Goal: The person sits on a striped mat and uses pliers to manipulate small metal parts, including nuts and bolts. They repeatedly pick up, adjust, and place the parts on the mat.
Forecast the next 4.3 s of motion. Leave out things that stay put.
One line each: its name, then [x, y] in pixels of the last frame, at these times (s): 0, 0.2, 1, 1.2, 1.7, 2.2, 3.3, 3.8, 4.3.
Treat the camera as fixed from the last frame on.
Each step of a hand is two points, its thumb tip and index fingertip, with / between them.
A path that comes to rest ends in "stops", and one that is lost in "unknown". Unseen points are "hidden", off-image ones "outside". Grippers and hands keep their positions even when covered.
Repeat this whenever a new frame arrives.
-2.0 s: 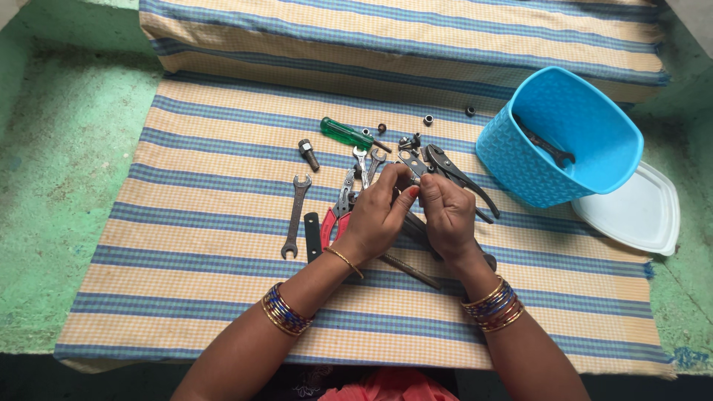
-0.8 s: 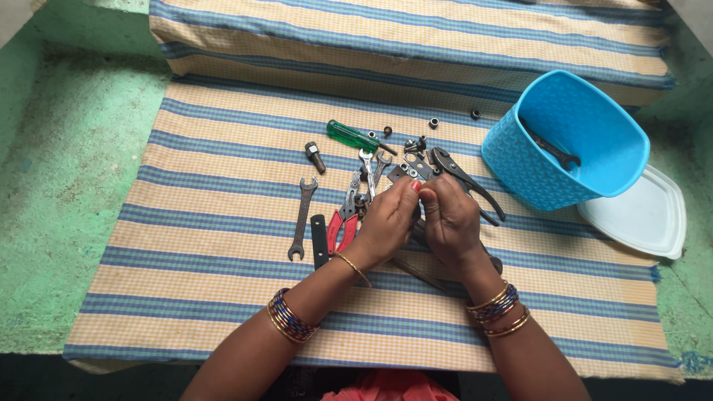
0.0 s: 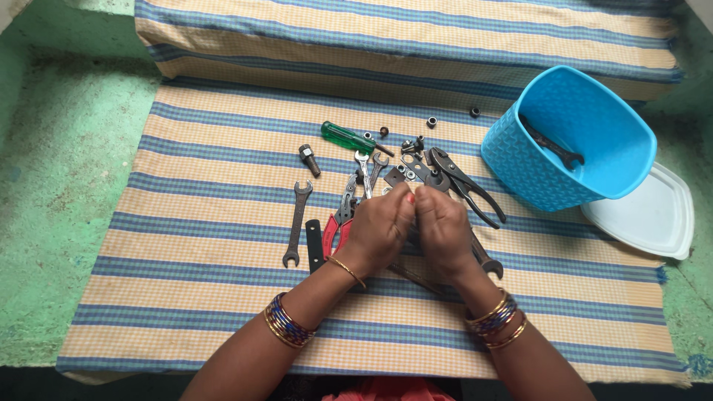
left hand: [415, 195]/[410, 199] [405, 191]/[407, 210] [424, 202]/[413, 200] [424, 206]/[420, 190] [405, 185]/[404, 183] [398, 180]/[400, 177] [396, 177]/[393, 187] [399, 181]/[395, 192] [402, 183]/[395, 193]
right hand: [419, 191]/[415, 209] [409, 200]/[417, 211] [425, 186]/[413, 210] [426, 186]/[418, 205] [415, 190]/[417, 186] [417, 195]/[409, 174] [418, 196]/[407, 182] [409, 202]/[404, 191] [416, 200]/[408, 193]

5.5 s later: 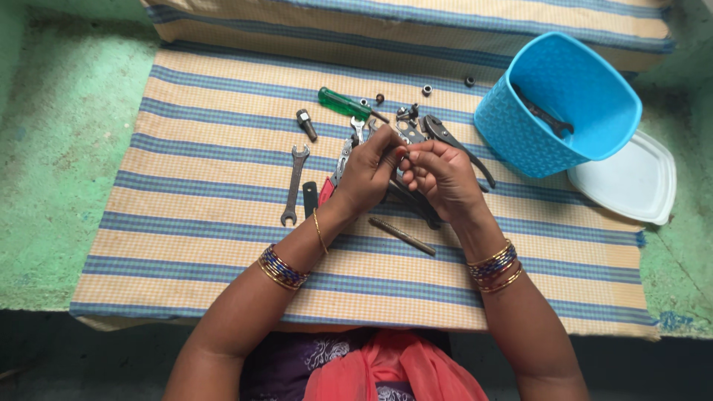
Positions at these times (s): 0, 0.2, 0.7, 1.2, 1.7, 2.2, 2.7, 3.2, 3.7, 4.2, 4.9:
small dark bolt with nut: [404, 154] [406, 150] [406, 152] [409, 153] [401, 152] [405, 151] [408, 150] [406, 151] [406, 147] [405, 148] [405, 139]

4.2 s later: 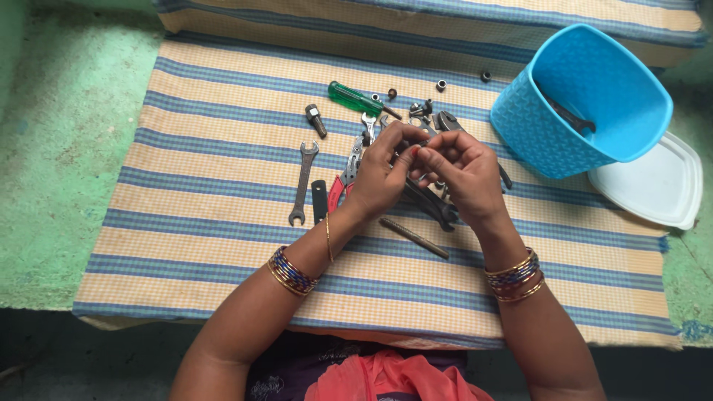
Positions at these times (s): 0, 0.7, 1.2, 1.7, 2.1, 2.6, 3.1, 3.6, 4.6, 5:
small dark bolt with nut: [422, 146] [422, 136] [425, 149] [426, 151] [428, 150] [429, 151] [430, 151] [423, 147] [420, 162] [423, 161]
left hand: [415, 150]/[423, 139] [416, 143]/[424, 135] [421, 154]/[425, 149] [417, 153]/[421, 147] [420, 153]/[428, 145] [420, 152]/[425, 145] [421, 156]/[429, 149] [418, 148]/[421, 143] [411, 157]/[418, 156] [414, 158]/[420, 158]
right hand: [427, 151]/[425, 145] [425, 150]/[426, 144] [434, 148]/[432, 149] [436, 150]/[429, 147] [439, 148]/[430, 146] [440, 149]/[428, 144] [440, 143]/[430, 146] [432, 150]/[421, 140] [432, 162]/[425, 159] [432, 156]/[427, 159]

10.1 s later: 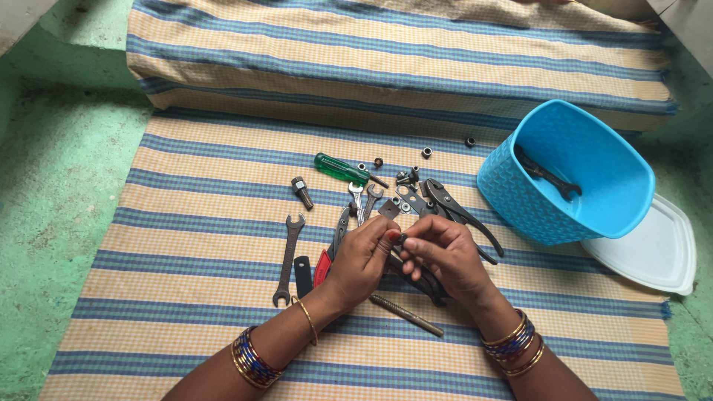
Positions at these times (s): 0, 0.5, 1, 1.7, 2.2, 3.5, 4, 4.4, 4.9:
left hand: [398, 231]/[396, 240] [401, 233]/[399, 241] [396, 231]/[401, 240] [409, 251]/[406, 246] [399, 237]/[394, 252] [391, 230]/[393, 251] [405, 253]/[407, 250] [399, 242]/[394, 254] [400, 237]/[400, 248]
right hand: [414, 240]/[408, 237] [413, 241]/[410, 234] [409, 241]/[405, 226] [416, 237]/[404, 247] [402, 247]/[402, 241] [395, 254]/[403, 239] [410, 243]/[413, 252] [404, 245]/[409, 253] [402, 248]/[400, 242]

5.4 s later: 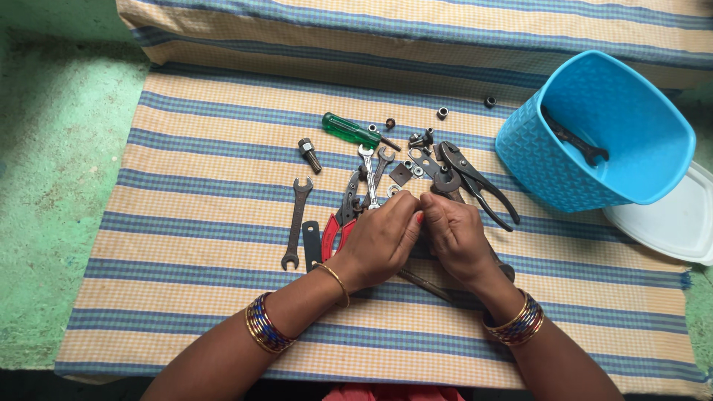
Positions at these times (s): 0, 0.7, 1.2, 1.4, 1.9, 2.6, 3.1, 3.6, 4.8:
small dark bolt with nut: hidden hidden hidden [423, 211] [415, 207] [419, 210] [409, 208] [406, 217] [412, 212]
left hand: [421, 218]/[416, 212] [416, 206]/[411, 224] [414, 210]/[411, 213] [420, 220]/[418, 217] [410, 203]/[410, 210] [420, 220]/[414, 221] [405, 202]/[404, 223] [407, 203]/[410, 225] [404, 200]/[410, 214]
right hand: [426, 201]/[421, 225] [411, 221]/[412, 210] [419, 209]/[420, 214] [427, 204]/[431, 222] [416, 211]/[422, 200] [425, 204]/[429, 219] [409, 217]/[415, 212] [408, 227]/[412, 211] [425, 213]/[415, 201]

